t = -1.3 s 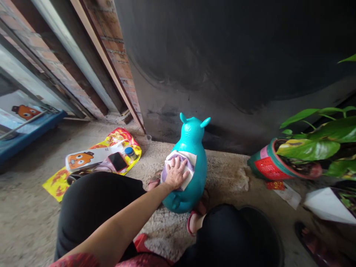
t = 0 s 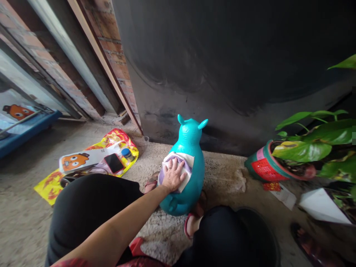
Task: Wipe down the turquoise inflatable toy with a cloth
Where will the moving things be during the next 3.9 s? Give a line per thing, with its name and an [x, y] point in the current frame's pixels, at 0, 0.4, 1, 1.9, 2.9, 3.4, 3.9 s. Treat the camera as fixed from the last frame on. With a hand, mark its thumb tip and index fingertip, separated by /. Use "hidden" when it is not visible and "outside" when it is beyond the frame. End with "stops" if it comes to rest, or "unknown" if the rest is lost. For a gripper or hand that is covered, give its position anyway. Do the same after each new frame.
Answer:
left hand: [185, 173]/[183, 162] [185, 173]/[184, 162] [185, 165]/[182, 156] [187, 169]/[189, 158] [182, 192]/[193, 185] unknown

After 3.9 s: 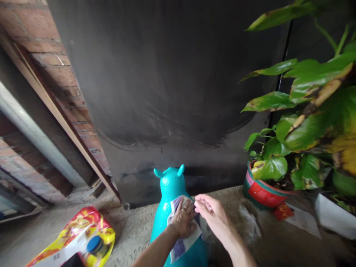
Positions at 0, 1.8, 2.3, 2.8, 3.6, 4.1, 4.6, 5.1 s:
purple and white striped cloth: hidden [167, 232] [164, 237] [163, 237] [166, 245] [169, 236] [177, 228] [184, 231]

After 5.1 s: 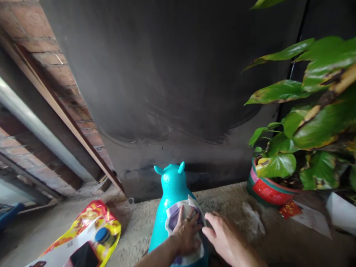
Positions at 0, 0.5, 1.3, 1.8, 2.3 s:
purple and white striped cloth: [184, 228] [185, 233] [175, 227] [171, 233] [166, 224]
left hand: [201, 244]/[205, 225] [193, 266]/[203, 246] [181, 231]/[181, 213] [175, 238]/[171, 222] [171, 227]/[167, 216]
right hand: [208, 228]/[204, 222] [207, 223]/[203, 216] [210, 235]/[204, 223] [222, 251]/[215, 235] [211, 238]/[207, 226]

